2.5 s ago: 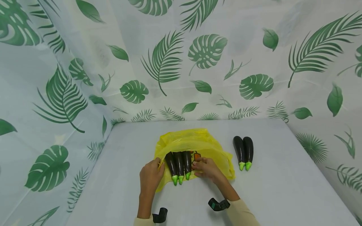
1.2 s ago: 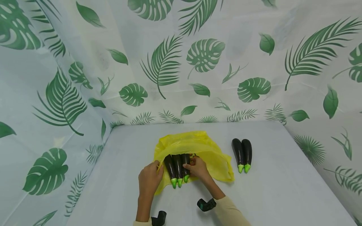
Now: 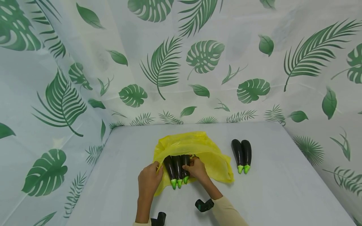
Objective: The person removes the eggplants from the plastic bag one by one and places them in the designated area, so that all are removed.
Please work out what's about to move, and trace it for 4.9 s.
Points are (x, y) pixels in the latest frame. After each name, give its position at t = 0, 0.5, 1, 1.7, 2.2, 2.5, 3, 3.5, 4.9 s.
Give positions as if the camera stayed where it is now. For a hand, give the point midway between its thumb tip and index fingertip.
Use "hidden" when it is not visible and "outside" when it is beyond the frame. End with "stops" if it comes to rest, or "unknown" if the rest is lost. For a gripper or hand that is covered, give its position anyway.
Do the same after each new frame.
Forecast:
dark purple eggplant with green stem: (186, 168) (188, 168) (191, 170) (192, 170) (191, 172) (192, 174) (194, 178) (209, 163) (246, 148)
right hand: (192, 164) (194, 164) (198, 168) (200, 168) (199, 171) (199, 175) (202, 179) (217, 163) (253, 152)

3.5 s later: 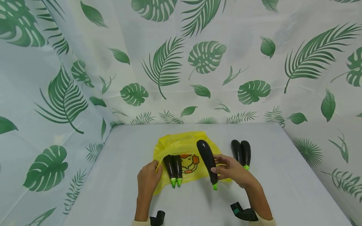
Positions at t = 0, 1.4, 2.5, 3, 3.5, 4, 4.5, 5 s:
dark purple eggplant with green stem: (209, 162) (248, 147) (261, 156) (266, 156) (260, 156) stops
right hand: (217, 163) (252, 152) (263, 158) (268, 158) (265, 159) stops

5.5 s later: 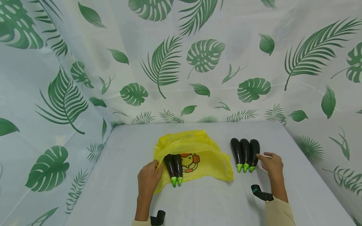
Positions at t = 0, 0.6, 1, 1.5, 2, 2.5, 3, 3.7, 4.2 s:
right hand: (267, 153) (258, 141) (243, 140) (220, 150) (198, 170) (194, 165) (191, 164) (188, 168) (186, 167)

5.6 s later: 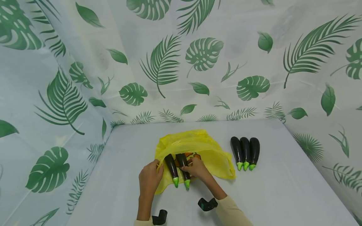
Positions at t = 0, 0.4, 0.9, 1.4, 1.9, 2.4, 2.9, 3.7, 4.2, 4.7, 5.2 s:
dark purple eggplant with green stem: (184, 169) (186, 170) (188, 172) (198, 165) (221, 150) (242, 144) (261, 146) (264, 154) (263, 155) (262, 154) (262, 152)
right hand: (191, 165) (194, 170) (197, 172) (207, 164) (231, 149) (253, 145) (270, 147) (273, 155) stops

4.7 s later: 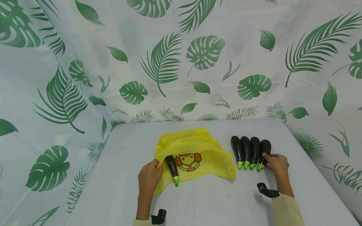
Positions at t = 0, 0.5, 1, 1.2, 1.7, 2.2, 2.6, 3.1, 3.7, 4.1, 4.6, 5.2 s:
right hand: (273, 155) (273, 154) (274, 154) (274, 154) (277, 153) (276, 148) (263, 140) (236, 144) (209, 167) (201, 169) (195, 163) (184, 166)

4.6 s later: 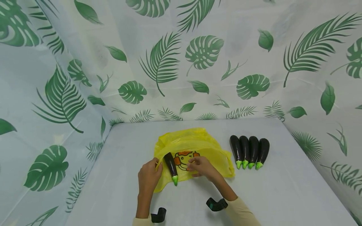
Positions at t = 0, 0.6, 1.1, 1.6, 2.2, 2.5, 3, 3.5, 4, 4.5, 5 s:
dark purple eggplant with green stem: (171, 167) (171, 167) (171, 167) (172, 167) (174, 169) (176, 171) (185, 173) (189, 172) (204, 160) (232, 145) (262, 144)
right hand: (194, 163) (183, 165) (179, 168) (178, 167) (181, 170) (184, 171) (194, 174) (199, 173) (214, 162) (241, 148) (269, 148)

